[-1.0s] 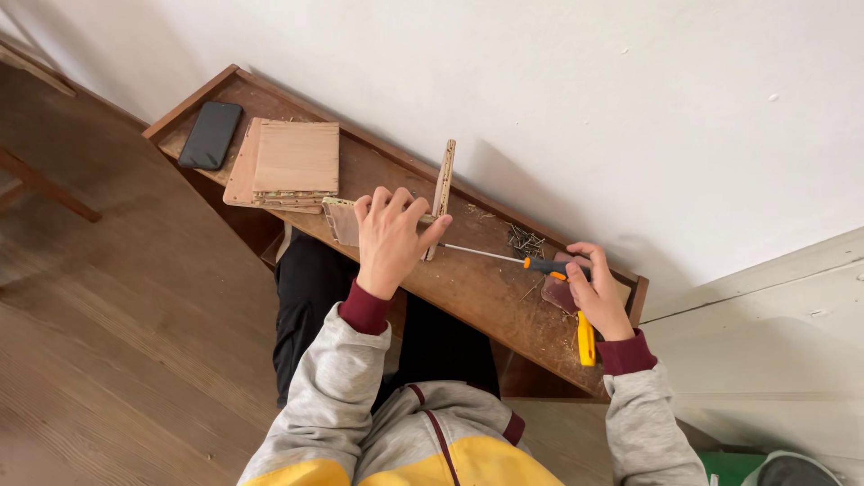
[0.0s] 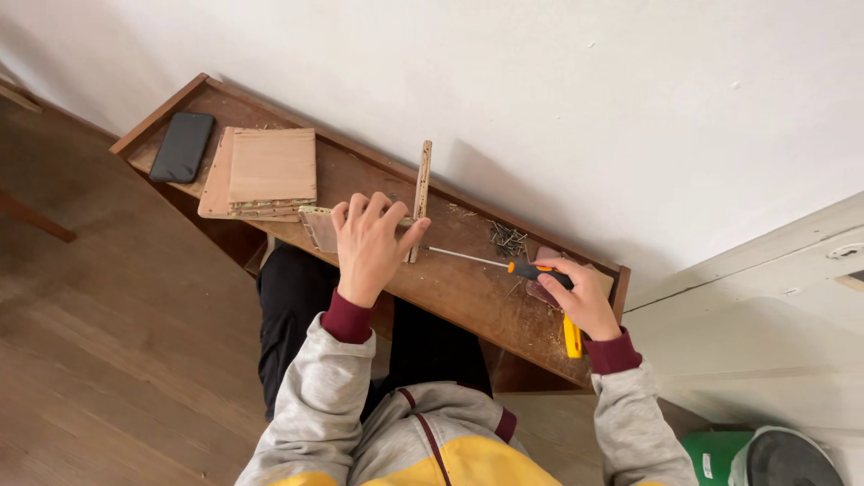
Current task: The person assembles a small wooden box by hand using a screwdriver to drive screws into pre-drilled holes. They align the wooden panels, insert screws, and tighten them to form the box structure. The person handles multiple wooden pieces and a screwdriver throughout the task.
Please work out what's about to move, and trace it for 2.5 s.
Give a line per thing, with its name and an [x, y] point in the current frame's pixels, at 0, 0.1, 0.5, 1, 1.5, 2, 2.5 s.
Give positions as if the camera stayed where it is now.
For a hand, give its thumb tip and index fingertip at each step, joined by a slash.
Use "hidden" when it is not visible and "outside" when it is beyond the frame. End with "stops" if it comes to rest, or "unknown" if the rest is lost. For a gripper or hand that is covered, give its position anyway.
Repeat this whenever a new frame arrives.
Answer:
black and orange screwdriver: [510, 267] [517, 270] [499, 287] [501, 284] [501, 284] hidden hidden
left hand: [427, 223]/[402, 224] [427, 224]/[402, 224] [425, 224]/[402, 223] [425, 223]/[401, 222] [424, 230]/[408, 221] [417, 246]/[408, 222] [408, 251]/[406, 221]
right hand: [540, 273]/[535, 261] [543, 280]/[539, 273] [514, 290]/[517, 288] [498, 228]/[494, 229] [494, 221]/[495, 219] [437, 227]/[440, 231] [435, 241]/[436, 239]

